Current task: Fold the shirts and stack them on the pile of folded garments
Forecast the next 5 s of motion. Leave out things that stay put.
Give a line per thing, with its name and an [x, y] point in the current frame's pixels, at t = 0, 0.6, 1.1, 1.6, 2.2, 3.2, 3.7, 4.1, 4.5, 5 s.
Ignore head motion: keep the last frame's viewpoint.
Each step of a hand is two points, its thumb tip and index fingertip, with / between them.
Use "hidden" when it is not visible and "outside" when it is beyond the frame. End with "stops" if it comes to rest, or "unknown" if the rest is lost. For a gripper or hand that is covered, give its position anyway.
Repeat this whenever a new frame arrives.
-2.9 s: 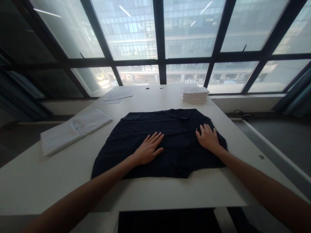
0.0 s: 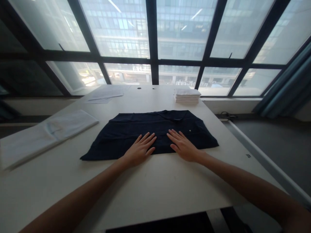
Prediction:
navy blue shirt: [155, 133] [155, 133] [155, 133] [155, 133] [158, 136] [156, 144] stops
left hand: [155, 148]/[157, 137] [145, 148]/[148, 137] [107, 153]/[108, 141] [118, 126]/[117, 118] [127, 119]/[125, 117] [111, 131]/[118, 131] [136, 129]/[142, 123] [167, 132]/[168, 125] [160, 131]/[159, 124] [117, 131]/[116, 126]
right hand: [172, 143]/[167, 133] [198, 132]/[198, 126] [199, 136]/[200, 129] [197, 120]/[196, 115] [187, 117]/[185, 113] [198, 127]/[193, 127] [184, 121]/[181, 118] [167, 127]/[169, 121] [182, 124]/[183, 120] [182, 124]/[183, 121]

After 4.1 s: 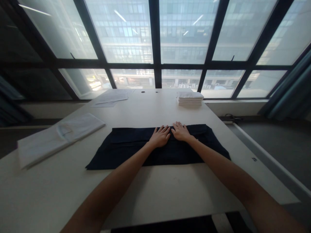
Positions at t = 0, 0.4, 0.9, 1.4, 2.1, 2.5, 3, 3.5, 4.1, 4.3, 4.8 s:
navy blue shirt: [159, 146] [159, 146] [159, 146] [159, 146] [159, 146] [159, 146] [159, 141] [145, 143] [141, 144] [143, 143] [144, 142]
left hand: [171, 135]/[172, 128] [164, 134]/[164, 127] [123, 134]/[122, 129] [150, 144]/[151, 136] [149, 139]/[149, 132] [176, 132]/[176, 127] [180, 135]/[181, 129] [172, 122]/[175, 120] [171, 124]/[173, 127] [169, 125]/[173, 125] [170, 128]/[171, 126]
right hand: [171, 130]/[173, 124] [185, 127]/[186, 123] [186, 128]/[187, 124] [184, 128]/[183, 124] [173, 131]/[172, 126] [210, 125]/[208, 127] [209, 128]/[207, 128] [185, 120]/[185, 118] [175, 150]/[172, 135] [175, 156]/[171, 137] [178, 132]/[175, 124]

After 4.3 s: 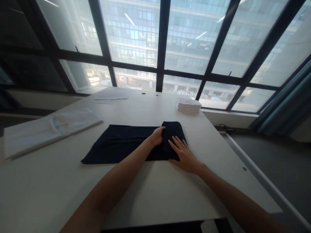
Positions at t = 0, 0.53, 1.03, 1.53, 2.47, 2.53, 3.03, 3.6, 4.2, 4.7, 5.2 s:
navy blue shirt: [142, 142] [143, 142] [142, 142] [143, 142] [143, 142] [143, 142] [143, 142] [143, 142] [145, 143] [146, 143] [158, 142]
left hand: [166, 128]/[171, 129] [168, 131]/[169, 129] [166, 128]/[168, 127] [168, 131]/[170, 126] [168, 132]/[169, 127] [168, 132]/[169, 127] [154, 131]/[151, 126] [106, 138]/[102, 136] [104, 134]/[100, 140] [108, 138]/[106, 137] [142, 131]/[140, 124]
right hand: [170, 159]/[168, 140] [175, 135]/[173, 128] [175, 129]/[175, 125] [169, 143]/[169, 134] [169, 138]/[170, 131] [168, 141]/[170, 133] [164, 145]/[166, 135] stops

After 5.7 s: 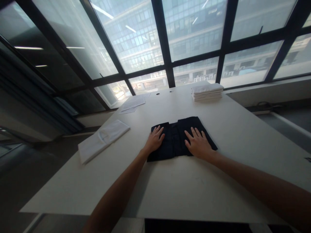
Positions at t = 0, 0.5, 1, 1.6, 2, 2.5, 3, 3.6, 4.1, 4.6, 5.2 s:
navy blue shirt: [178, 138] [177, 140] [177, 140] [177, 140] [177, 139] [169, 142] [163, 148] [161, 144] stops
left hand: [164, 134]/[163, 127] [170, 138]/[165, 131] [172, 133]/[170, 127] [176, 135]/[173, 128] [176, 134]/[173, 127] [166, 127]/[169, 125] [157, 125]/[160, 128] [155, 128]/[157, 129] [152, 133]/[149, 129] [163, 132]/[166, 126] [171, 134]/[175, 129]
right hand: [186, 140]/[185, 130] [188, 141]/[182, 133] [185, 143]/[180, 135] [205, 125]/[204, 124] [199, 127]/[197, 127] [176, 121]/[175, 118] [157, 136]/[154, 135] [167, 135]/[168, 127] [165, 141]/[165, 132] [149, 156]/[155, 141] [149, 174]/[151, 153]

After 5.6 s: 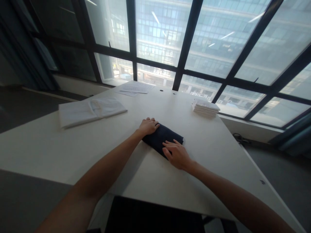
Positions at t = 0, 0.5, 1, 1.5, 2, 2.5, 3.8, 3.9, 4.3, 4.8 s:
navy blue shirt: [162, 138] [168, 141] [166, 140] [168, 141] [172, 135] [174, 127] [209, 100] [212, 97] [208, 102] [208, 103]
left hand: [159, 125]/[158, 124] [168, 135]/[173, 130] [154, 123]/[151, 124] [163, 132]/[157, 131] [167, 127]/[165, 116] [164, 119]/[161, 109] [166, 122]/[166, 123] [166, 122]/[165, 124] [164, 125]/[162, 127] [165, 125]/[163, 126]
right hand: [164, 149]/[161, 150] [169, 135]/[170, 128] [192, 134]/[191, 130] [187, 140]/[184, 135] [191, 136]/[193, 131] [198, 128]/[194, 131] [214, 101]/[215, 98] [216, 98]/[217, 95] [210, 102]/[211, 101] unknown

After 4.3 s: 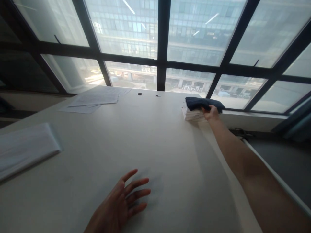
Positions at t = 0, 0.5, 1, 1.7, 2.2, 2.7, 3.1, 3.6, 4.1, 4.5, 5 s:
white shirt: [22, 150] [22, 150] [22, 150] [22, 150] [22, 150] [22, 150] [27, 151] [89, 149] [139, 145] [144, 146] [159, 143]
left hand: [128, 182]/[134, 171] [129, 180]/[134, 169] [135, 189]/[142, 176] [137, 187]/[145, 185] [140, 194]/[148, 192] [67, 168]/[72, 154] [27, 176]/[33, 172] [103, 180]/[99, 182] [139, 213]/[142, 189] [132, 212]/[136, 190] [132, 205]/[138, 186]

